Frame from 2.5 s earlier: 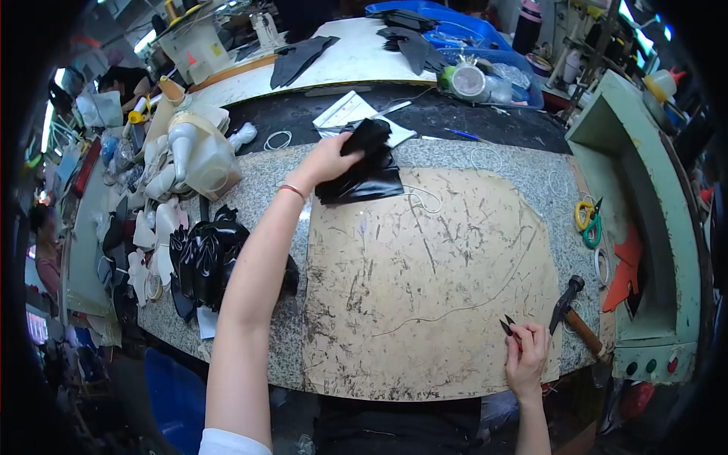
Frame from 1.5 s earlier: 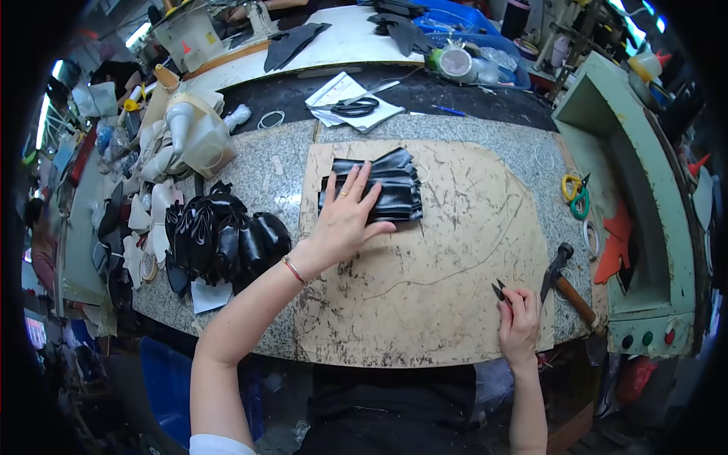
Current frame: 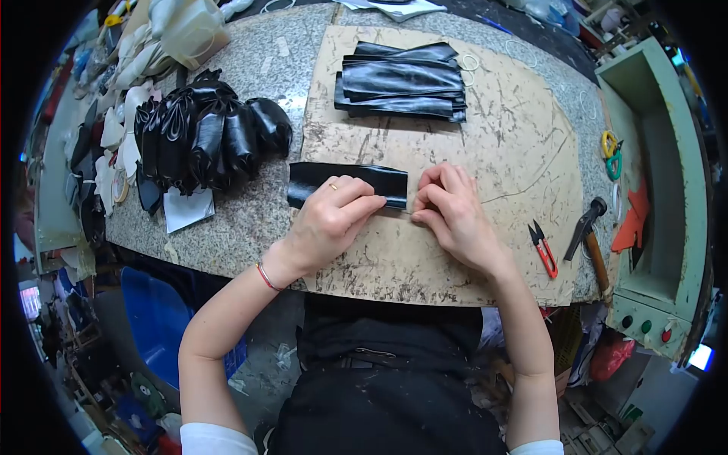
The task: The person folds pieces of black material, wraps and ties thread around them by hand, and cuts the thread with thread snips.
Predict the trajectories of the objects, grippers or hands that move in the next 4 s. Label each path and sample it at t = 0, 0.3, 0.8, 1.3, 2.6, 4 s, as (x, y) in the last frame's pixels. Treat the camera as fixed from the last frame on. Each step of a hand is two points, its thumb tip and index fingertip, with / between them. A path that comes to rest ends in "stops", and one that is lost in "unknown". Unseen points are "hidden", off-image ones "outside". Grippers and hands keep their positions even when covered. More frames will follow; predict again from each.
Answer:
black leather strip: (348, 185) (349, 187) (345, 180) (341, 187) (337, 171) (397, 258)
left hand: (372, 210)/(380, 201) (373, 222)/(386, 213) (385, 218)/(387, 206) (386, 211)/(389, 200) (393, 176)/(397, 166) (427, 274)/(422, 262)
right hand: (417, 217)/(427, 209) (420, 218)/(427, 209) (405, 217)/(410, 212) (405, 211)/(409, 207) (412, 180)/(420, 174) (443, 285)/(443, 281)

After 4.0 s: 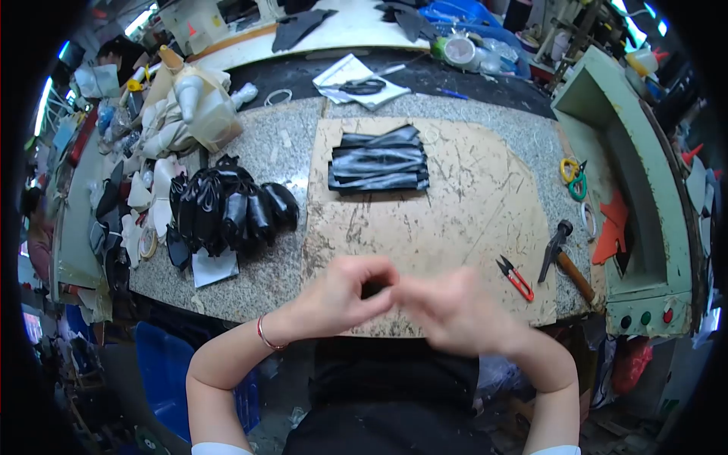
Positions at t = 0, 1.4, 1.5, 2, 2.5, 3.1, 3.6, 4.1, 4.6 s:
red thread snips: (515, 279) (515, 279) (515, 279) (505, 277) (395, 278) (460, 286) (506, 289) stops
black leather strip: (373, 287) (395, 287) (403, 283) (390, 305) (383, 315) (373, 312) (344, 280) (338, 264) (338, 261)
long thin thread: hidden hidden hidden (480, 233) (470, 235) (459, 238) stops
left hand: (395, 295)/(392, 289) (413, 289)/(407, 281) (418, 276)/(411, 274) (382, 272)/(388, 258) (386, 294)/(365, 247) (365, 286)/(344, 249) (318, 282)/(298, 257) (357, 281)/(360, 273) (370, 282)/(367, 274)
right hand: (403, 298)/(404, 296) (433, 308)/(432, 316) (447, 295)/(444, 312) (507, 279)/(507, 270) (404, 289)/(408, 278) (456, 296)/(461, 282) (354, 268)/(359, 266) (356, 252)/(359, 248) (382, 279)/(385, 275)

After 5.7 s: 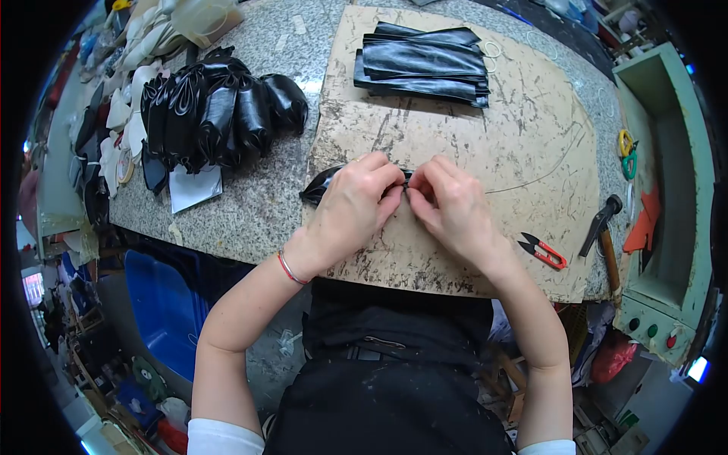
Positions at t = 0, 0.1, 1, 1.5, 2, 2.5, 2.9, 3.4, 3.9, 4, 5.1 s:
red thread snips: (543, 251) (543, 251) (543, 251) (543, 251) (543, 251) (543, 251) (543, 251) (543, 251) (475, 237) (460, 228) (555, 221)
black leather strip: (339, 182) (337, 180) (327, 170) (417, 248) (418, 297) (425, 304) (430, 273) (433, 250) (399, 256) (399, 257) (211, 102)
left hand: (394, 192)/(396, 181) (396, 186)/(399, 176) (397, 178)/(406, 165) (445, 273)/(446, 258) (430, 331)/(435, 316) (436, 343)/(438, 323) (448, 287)/(439, 270) (461, 193)/(462, 208) (414, 238)/(404, 187) (413, 238)/(399, 186) (439, 79)/(439, 66)
right hand: (414, 191)/(420, 187) (414, 186)/(421, 183) (421, 184)/(423, 173) (461, 214)/(465, 217) (464, 301)/(461, 307) (466, 281)/(466, 285) (476, 288)/(467, 283) (507, 261)/(501, 265) (477, 252)/(489, 229) (459, 245)/(476, 230) (502, 77)/(502, 68)

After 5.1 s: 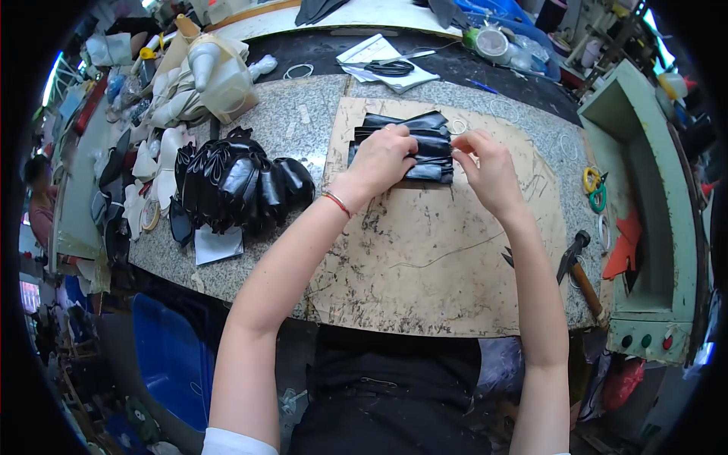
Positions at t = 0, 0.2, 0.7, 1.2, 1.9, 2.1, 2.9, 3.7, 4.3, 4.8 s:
black leather strip: (419, 141) (423, 142) (362, 231) (350, 252) (344, 247) (342, 250) (340, 267) (337, 259) (337, 255) (367, 280)
long thin thread: (469, 247) (469, 247) (469, 247) (469, 247) (469, 247) (469, 247) (469, 247) (469, 247) (469, 247) (464, 228)
left hand: (412, 162)/(412, 151) (408, 152)/(412, 148) (356, 253)/(369, 244) (362, 275)/(368, 266) (384, 270)/(385, 263) (384, 264)/(385, 257) (385, 270)/(386, 263) (382, 263)/(385, 256) (386, 257)/(390, 245) (395, 265)/(400, 259)
right hand: (458, 155)/(458, 148) (461, 155)/(460, 147) (404, 248)/(405, 243) (403, 272)/(403, 266) (400, 270)/(404, 266) (399, 266)/(403, 262) (400, 270)/(407, 265) (398, 261)/(404, 259) (400, 256)/(406, 249) (410, 280)/(408, 275)

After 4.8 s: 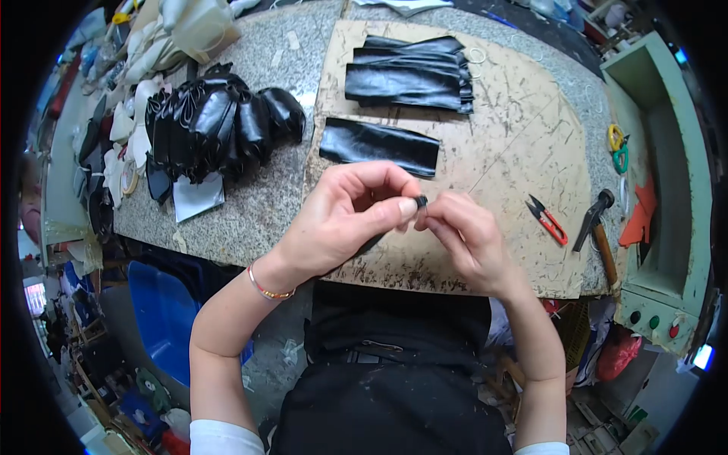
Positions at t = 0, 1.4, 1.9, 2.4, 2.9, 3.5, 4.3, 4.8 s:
red thread snips: (547, 221) (547, 221) (547, 221) (542, 219) (421, 228) (523, 243) stops
black leather strip: (373, 231) (400, 292) (412, 235) (409, 257) (401, 265) (353, 224) (337, 216) (335, 213)
long thin thread: (491, 168) hidden (530, 180) (508, 193) (515, 185) (508, 183) stops
left hand: (411, 211)/(417, 203) (425, 292)/(425, 280) (433, 210)/(429, 214) (406, 232)/(408, 203) (404, 249)/(386, 196) (317, 227)/(277, 192) (378, 245)/(378, 235) (379, 240)/(380, 231)
right hand: (425, 229)/(424, 222) (438, 284)/(447, 281) (482, 250)/(468, 269) (543, 225)/(546, 213) (429, 240)/(435, 225) (381, 216)/(385, 212) (399, 241)/(400, 232) (394, 235)/(399, 228)

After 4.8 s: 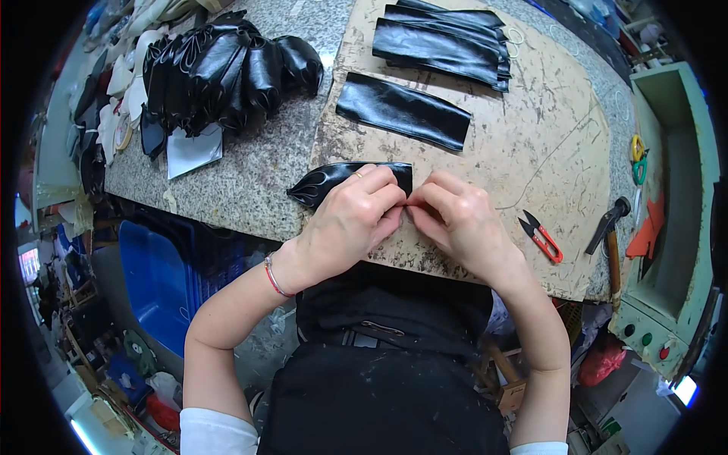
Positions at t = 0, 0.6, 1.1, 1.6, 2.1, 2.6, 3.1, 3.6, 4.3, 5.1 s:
black leather strip: (348, 179) (349, 178) (343, 177) (335, 170) (322, 168) (322, 160) (433, 240) (424, 264) (420, 211) (399, 230)
long thin thread: (535, 173) (535, 173) (535, 173) (535, 173) (535, 173) (535, 173) (507, 178) (466, 185) (444, 220) (424, 243)
left hand: (395, 214)/(398, 203) (390, 211)/(395, 200) (398, 197)/(399, 190) (394, 187)/(397, 176) (394, 174)/(397, 163) (398, 171)/(409, 157) (453, 253)/(454, 246) (476, 198)/(482, 200) (451, 212)/(455, 198) (426, 270)/(431, 250)
right hand: (413, 210)/(420, 203) (414, 213)/(422, 207) (414, 198)/(420, 190) (414, 189)/(420, 183) (413, 179)/(420, 172) (422, 176)/(430, 168) (476, 203)/(481, 205) (528, 209)/(538, 205) (485, 278)/(495, 273) (446, 282)/(449, 286)

